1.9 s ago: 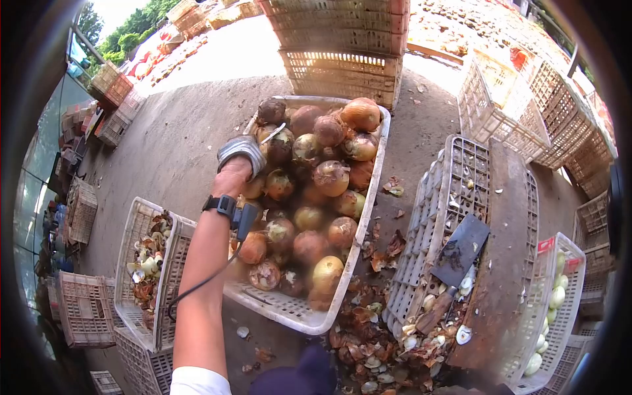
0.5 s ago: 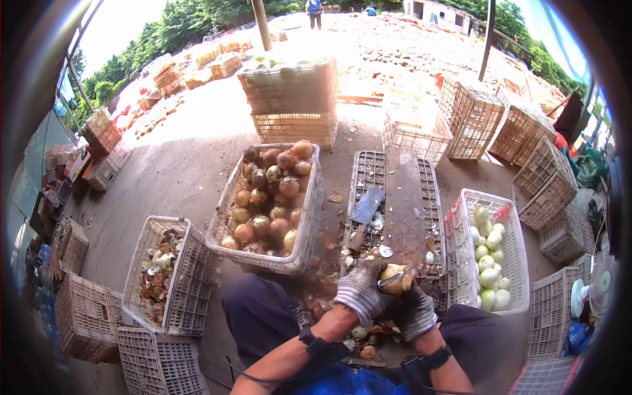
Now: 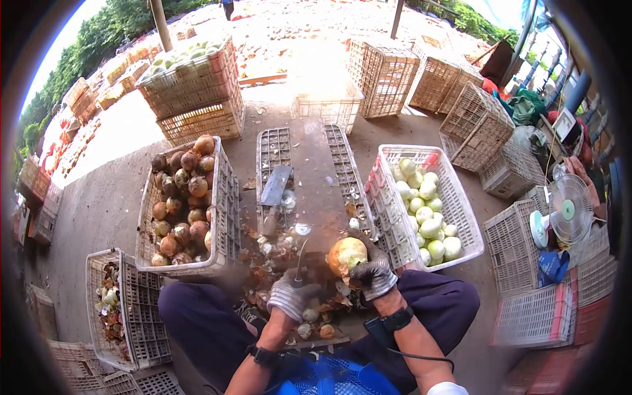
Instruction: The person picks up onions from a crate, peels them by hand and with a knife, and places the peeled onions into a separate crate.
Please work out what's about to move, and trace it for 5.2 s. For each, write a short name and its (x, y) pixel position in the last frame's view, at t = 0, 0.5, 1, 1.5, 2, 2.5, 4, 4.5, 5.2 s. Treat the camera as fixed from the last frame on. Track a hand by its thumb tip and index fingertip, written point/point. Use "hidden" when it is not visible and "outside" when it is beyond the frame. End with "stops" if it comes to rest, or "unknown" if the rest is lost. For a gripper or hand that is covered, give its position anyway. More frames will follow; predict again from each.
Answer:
onion: (348, 257) (338, 251) (336, 260) (342, 259) (344, 253) (336, 262) (325, 260) (335, 257) (352, 257)
small curved paring knife: (301, 259) (332, 267) (338, 270) (346, 260) (327, 259) (305, 245) (278, 243) (296, 248) (321, 267)
left hand: (321, 286)/(312, 274) (328, 292)/(318, 284) (325, 291)/(320, 286) (333, 277)/(324, 273) (317, 276)/(312, 276) (323, 273)/(324, 272) (315, 273)/(310, 266) (325, 273)/(318, 264) (321, 293)/(315, 286)
right hand: (350, 272)/(349, 242) (339, 263)/(343, 230) (339, 276)/(339, 246) (340, 269)/(342, 249) (343, 269)/(345, 239) (328, 285)/(338, 245) (321, 274)/(334, 240) (337, 264)/(336, 241) (354, 272)/(353, 239)

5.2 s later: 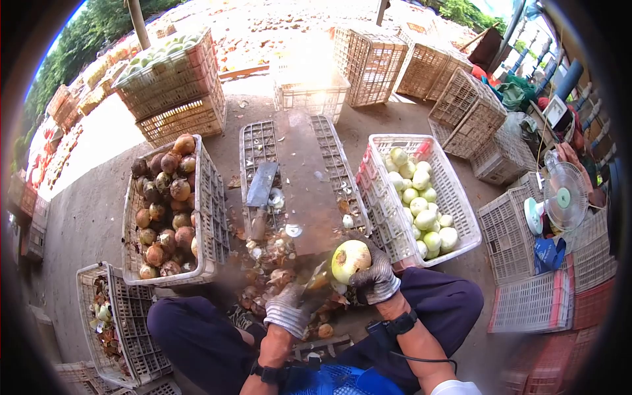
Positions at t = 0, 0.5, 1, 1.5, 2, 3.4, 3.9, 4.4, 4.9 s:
onion: (351, 262) (348, 262) (355, 270) (359, 291) (361, 296) (339, 315) (292, 346) (257, 336) (296, 290)
small curved paring knife: (317, 274) (337, 283) (336, 282) (336, 301) (333, 294) (258, 237) (251, 249) (244, 261) (237, 274)
left hand: (319, 301)/(312, 293) (326, 306)/(322, 294) (326, 292)/(317, 284) (318, 305)/(318, 292) (311, 299)/(315, 288) (300, 278)/(301, 268) (288, 302)/(283, 294) (255, 295)/(261, 284) (270, 294)/(274, 283)
right hand: (353, 279)/(350, 241) (341, 285)/(351, 242) (356, 287)/(354, 250) (371, 304)/(351, 275) (379, 305)/(346, 277) (355, 339)/(324, 290) (243, 354)/(224, 304) (222, 347)/(212, 308) (314, 298)/(300, 273)

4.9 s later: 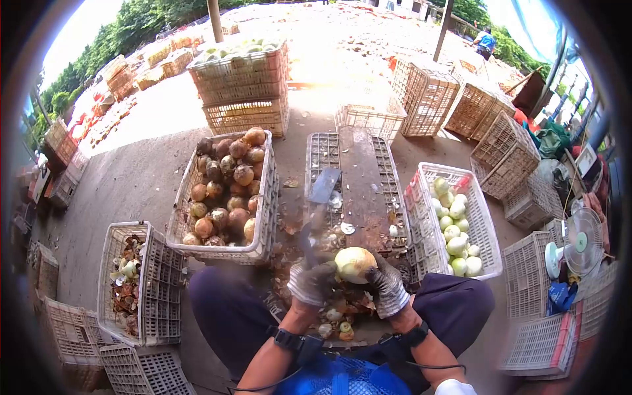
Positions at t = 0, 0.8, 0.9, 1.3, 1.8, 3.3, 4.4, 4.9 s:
onion: (355, 265) (398, 260) (398, 259) (413, 248) (403, 257) (412, 251) (385, 277) (391, 278)
small curved paring knife: (307, 244) (375, 266) (375, 267) (378, 272) (383, 266) (361, 242) (360, 250) (353, 245)
left hand: (333, 266)/(336, 258) (378, 289)/(371, 284) (376, 294)/(369, 289) (376, 298)/(370, 289) (383, 290)/(377, 288) (381, 267)/(379, 266) (368, 281)/(365, 268) (368, 272)/(366, 266)
right hand: (374, 269)/(359, 254) (384, 279)/(407, 243) (383, 278)/(405, 243) (404, 262)/(419, 234) (391, 275)/(412, 241) (401, 265)/(414, 241) (375, 289)/(379, 271) (389, 295)/(390, 262)

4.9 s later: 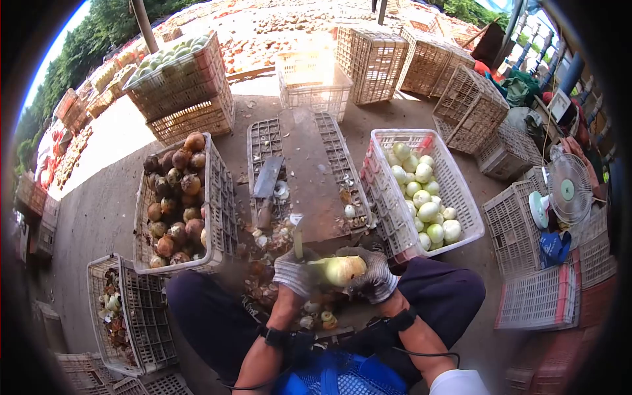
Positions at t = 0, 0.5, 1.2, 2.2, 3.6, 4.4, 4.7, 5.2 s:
onion: (345, 271) (355, 256) (333, 258) (338, 267) (350, 252) (327, 286) (335, 279) (345, 276)
small curved paring knife: (297, 241) (293, 233) (302, 240) (307, 242) (324, 245) (296, 233) (279, 228) (334, 279)
left hand: (319, 267)/(316, 261) (317, 258)/(311, 249) (331, 274)/(320, 251) (329, 275)/(320, 254) (353, 276)/(340, 260) (314, 261)/(308, 245) (291, 250)/(288, 240) (313, 287)/(318, 280)
right hand: (344, 292)/(341, 254) (350, 263)/(352, 243) (337, 272)/(339, 245) (332, 291)/(334, 252) (339, 262)/(350, 241) (327, 307)/(323, 265) (333, 302)/(327, 256) (342, 302)/(338, 249)

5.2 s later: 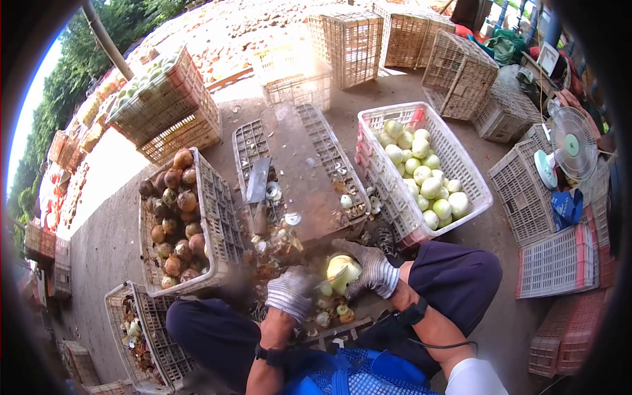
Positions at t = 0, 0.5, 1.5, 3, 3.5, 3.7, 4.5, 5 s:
onion: (344, 274) (344, 278) (344, 281) (332, 298) (335, 301) (332, 299) (335, 295) (339, 293)
small curved paring knife: (334, 277) (334, 280) (334, 283) (322, 264) (343, 280) (320, 265) (313, 266) (302, 257)
left hand: (313, 289)/(318, 280) (315, 289)/(319, 280) (312, 291)/(314, 283) (318, 279)/(316, 268) (329, 288)/(339, 277) (315, 280)/(316, 268) (317, 282)/(311, 272) (305, 277)/(299, 267)
right hand: (343, 302)/(333, 245) (345, 303)/(336, 247) (346, 305)/(338, 249) (335, 320)/(319, 273) (340, 324)/(321, 288) (338, 322)/(321, 278) (338, 320)/(318, 270) (344, 318)/(327, 264)

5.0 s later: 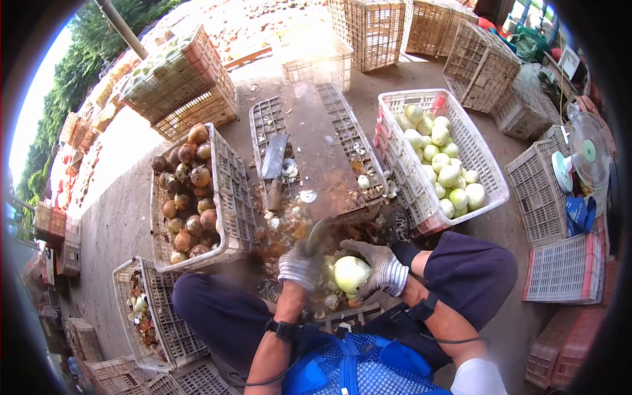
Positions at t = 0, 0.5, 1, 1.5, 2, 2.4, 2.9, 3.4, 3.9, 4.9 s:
onion: (352, 275) (351, 264) (345, 245) (364, 241) (366, 236) (371, 234) (372, 242) (364, 245) (353, 254) (369, 241)
small curved paring knife: (315, 236) (319, 233) (301, 223) (327, 234) (355, 250) (354, 247) (335, 237) (314, 226) (297, 219) (333, 224)
left hand: (317, 257)/(311, 246) (344, 267)/(343, 248) (322, 239)/(326, 234) (338, 260)/(334, 244) (350, 263)/(335, 251) (345, 256)/(341, 238) (349, 260)/(350, 254) (339, 248)/(341, 248) (325, 246)/(328, 243) (346, 253)/(337, 232)
right hand: (355, 301)/(341, 244) (354, 292)/(342, 236) (343, 263)/(348, 229) (385, 242)/(363, 229) (369, 248)/(363, 225) (360, 255)/(374, 218) (362, 266)/(370, 221) (366, 274)/(361, 223) (361, 278)/(347, 234) (390, 224)/(366, 222)

